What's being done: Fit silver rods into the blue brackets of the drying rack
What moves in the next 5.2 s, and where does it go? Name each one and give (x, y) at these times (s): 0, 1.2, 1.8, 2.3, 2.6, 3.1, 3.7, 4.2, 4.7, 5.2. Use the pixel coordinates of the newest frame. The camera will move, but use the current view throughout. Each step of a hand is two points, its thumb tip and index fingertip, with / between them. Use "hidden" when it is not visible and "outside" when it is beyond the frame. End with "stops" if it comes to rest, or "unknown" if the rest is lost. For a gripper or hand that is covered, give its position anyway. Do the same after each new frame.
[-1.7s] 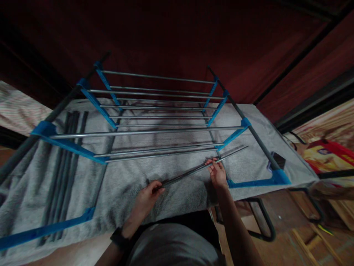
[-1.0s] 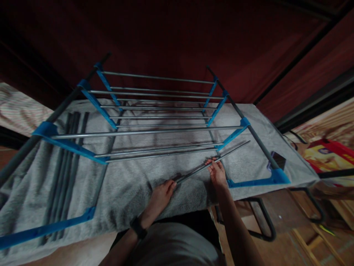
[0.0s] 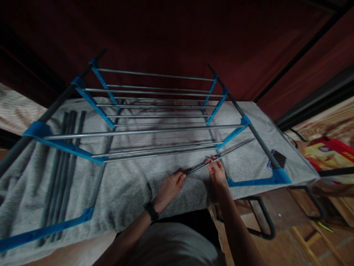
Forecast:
silver metal rod: (212, 160) (196, 164) (180, 170) (177, 175) (173, 170) (143, 134) (190, 163) (175, 165) (164, 164) (160, 171)
left hand: (184, 176)/(184, 184) (155, 174)/(153, 176) (128, 176)/(128, 181) (137, 176)/(141, 174) (143, 175)/(149, 170) (152, 170)/(161, 159) (174, 175)/(178, 168) (160, 171)/(163, 166) (148, 172)/(150, 168) (151, 178)/(155, 172)
right hand: (212, 160)/(214, 159) (213, 160)/(215, 159) (215, 166)/(215, 165) (213, 175)/(213, 173) (208, 175)/(209, 171) (174, 191)/(173, 188) (227, 164)/(224, 153) (227, 148)/(224, 143) (213, 149)/(213, 146) (208, 155)/(207, 157)

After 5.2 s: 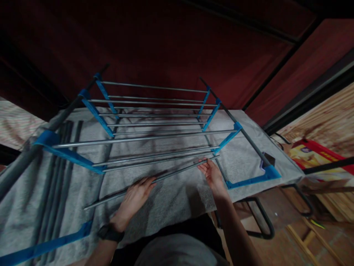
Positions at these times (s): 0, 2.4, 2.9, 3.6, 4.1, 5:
silver metal rod: (162, 177) (172, 175) (170, 174) (170, 174) (169, 174) (169, 171)
left hand: (153, 184)/(156, 179) (112, 190)/(110, 179) (114, 183)/(111, 181) (124, 181)/(118, 185) (125, 181)/(119, 182) (134, 178)/(126, 184)
right hand: (207, 159)/(206, 161) (209, 165)/(209, 167) (208, 166)/(207, 168) (205, 167)/(206, 169) (205, 167)/(206, 167) (203, 166)/(206, 166)

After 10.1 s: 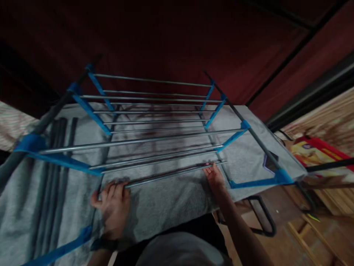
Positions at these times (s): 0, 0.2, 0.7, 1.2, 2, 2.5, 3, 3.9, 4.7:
right hand: (214, 163)/(212, 164) (214, 163)/(212, 165) (218, 162)/(216, 162) (221, 160)/(219, 163) (221, 160)/(220, 163) (221, 160)/(220, 163) (221, 161)/(218, 163) stops

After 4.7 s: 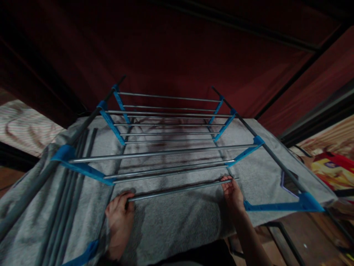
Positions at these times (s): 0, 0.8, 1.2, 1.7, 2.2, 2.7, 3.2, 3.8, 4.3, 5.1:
left hand: (129, 202)/(134, 197) (129, 201)/(134, 198) (129, 201)/(134, 198) (129, 201)/(134, 198) (131, 200)/(134, 198) (137, 201)/(141, 197) (142, 202)/(145, 198) (142, 203)/(145, 197) (143, 203)/(147, 198) (142, 206)/(150, 196)

